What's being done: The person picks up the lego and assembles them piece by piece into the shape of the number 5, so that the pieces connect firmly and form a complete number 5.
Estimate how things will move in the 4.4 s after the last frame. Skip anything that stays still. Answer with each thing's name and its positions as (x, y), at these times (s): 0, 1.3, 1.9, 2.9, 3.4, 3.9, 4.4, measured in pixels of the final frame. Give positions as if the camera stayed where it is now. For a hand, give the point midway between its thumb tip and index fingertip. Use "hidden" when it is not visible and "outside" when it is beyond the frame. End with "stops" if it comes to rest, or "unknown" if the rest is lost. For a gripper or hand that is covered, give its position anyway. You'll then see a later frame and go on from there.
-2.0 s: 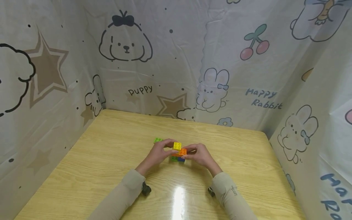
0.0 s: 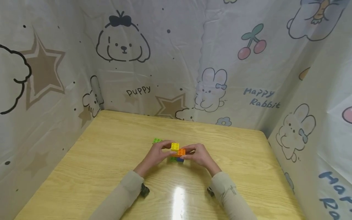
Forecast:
left hand: (176, 147) (176, 146) (176, 146) (160, 139) (159, 142) (160, 142) (162, 139)

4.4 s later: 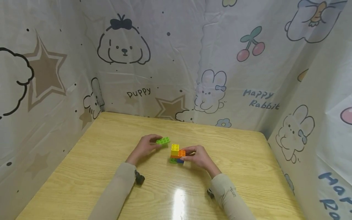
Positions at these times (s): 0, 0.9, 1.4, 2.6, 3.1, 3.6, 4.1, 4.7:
flat green lego plate: (163, 141) (176, 139) (179, 143) (179, 146) stops
left hand: (162, 140) (173, 139) (176, 142) (177, 145) stops

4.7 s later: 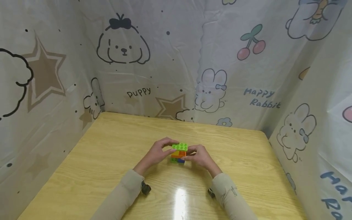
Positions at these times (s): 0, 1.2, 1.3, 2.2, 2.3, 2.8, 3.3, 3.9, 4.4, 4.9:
yellow lego brick: (175, 153) (175, 153) (175, 153) (175, 153) (175, 153) (175, 153) (176, 153) (176, 151) (176, 146) (175, 144)
flat green lego plate: (180, 147) (180, 146) (180, 147) (180, 147) (179, 146) (180, 147) (180, 146) (180, 144) (180, 140) (180, 138)

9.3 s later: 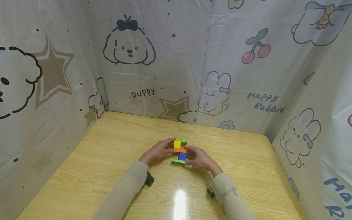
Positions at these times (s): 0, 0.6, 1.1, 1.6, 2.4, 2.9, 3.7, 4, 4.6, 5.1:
left hand: (176, 143) (176, 144) (176, 144) (176, 144) (176, 144) (176, 145) (176, 144) (176, 143) (174, 143) (163, 140)
right hand: (183, 154) (183, 154) (183, 154) (183, 154) (183, 154) (183, 154) (184, 154) (184, 154) (184, 153) (193, 153)

